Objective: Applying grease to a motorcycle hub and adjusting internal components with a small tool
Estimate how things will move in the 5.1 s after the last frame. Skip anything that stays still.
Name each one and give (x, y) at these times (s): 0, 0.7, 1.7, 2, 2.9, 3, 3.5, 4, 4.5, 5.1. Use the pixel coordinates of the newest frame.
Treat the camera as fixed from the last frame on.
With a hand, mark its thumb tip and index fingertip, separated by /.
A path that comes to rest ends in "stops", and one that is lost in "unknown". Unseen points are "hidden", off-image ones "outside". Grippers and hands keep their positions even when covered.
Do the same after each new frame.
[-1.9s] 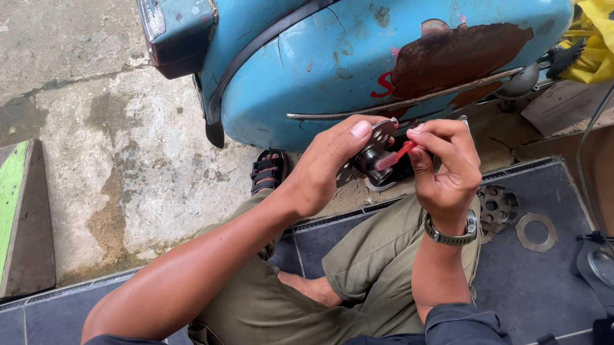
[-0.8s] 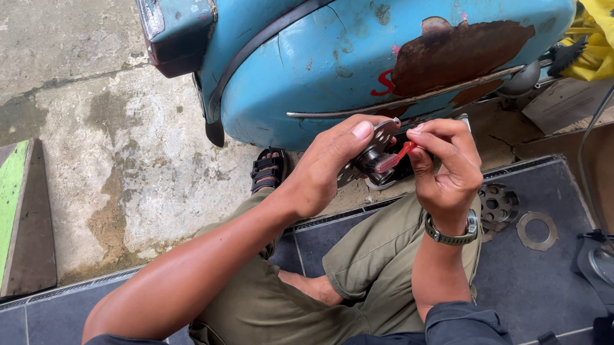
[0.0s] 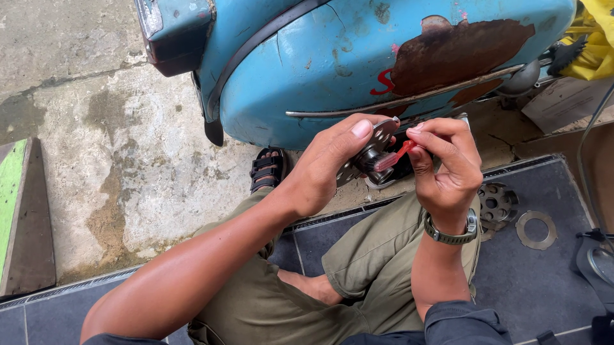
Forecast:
perforated metal clutch hub: (370, 156) (370, 156) (369, 157) (371, 156) (372, 157) (368, 152) (362, 145) (361, 149) stops
red toothbrush: (405, 147) (404, 147) (403, 149) (404, 147) (409, 146) (414, 140) outside hidden hidden (552, 208)
left hand: (363, 125)/(395, 122) (363, 125)/(396, 120) (364, 126)/(394, 122) (364, 126)/(394, 122) (368, 134)/(398, 126) (364, 124)/(394, 116) (353, 110)/(393, 116) (352, 118)/(391, 120) (355, 119)/(392, 122) (358, 118)/(394, 121)
right hand: (410, 146)/(410, 131) (408, 146)/(408, 132) (405, 147)/(405, 133) (408, 147)/(406, 131) (412, 146)/(410, 131) (419, 141)/(416, 127) outside outside outside (532, 224)/(547, 216)

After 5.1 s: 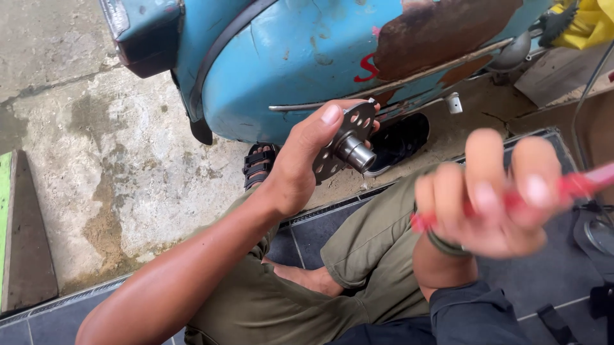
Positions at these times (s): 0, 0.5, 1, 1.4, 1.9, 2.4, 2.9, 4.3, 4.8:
red toothbrush: (537, 195) (413, 117) (399, 124) stops
right hand: (518, 212)/(532, 203) (412, 122)/(406, 113) (406, 125)/(400, 115) stops

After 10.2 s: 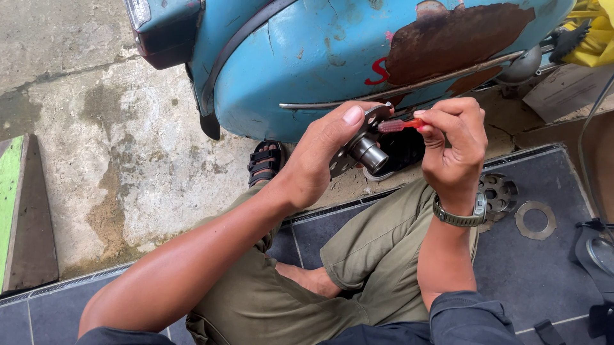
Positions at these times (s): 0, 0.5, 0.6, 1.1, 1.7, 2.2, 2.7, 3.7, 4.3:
red toothbrush: (415, 123) (412, 127) (415, 123) (412, 126) (414, 127) (416, 125) (415, 127) (417, 125) (407, 131)
right hand: (427, 119)/(418, 117) (424, 120)/(414, 118) (427, 115)/(418, 115) (425, 122)/(416, 118) (426, 123)/(418, 119) (426, 122)/(420, 117) (426, 125)/(418, 119) (427, 120)/(419, 117) (417, 126)/(406, 121)

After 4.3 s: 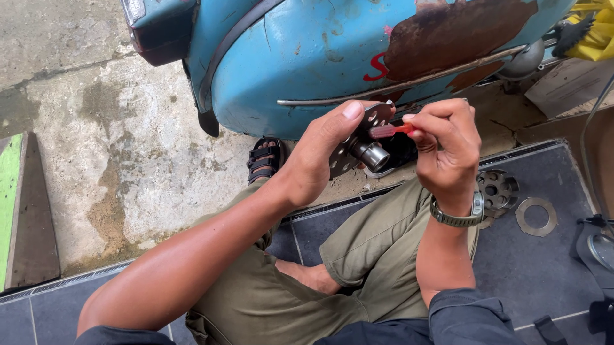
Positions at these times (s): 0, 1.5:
red toothbrush: (407, 128) (415, 118)

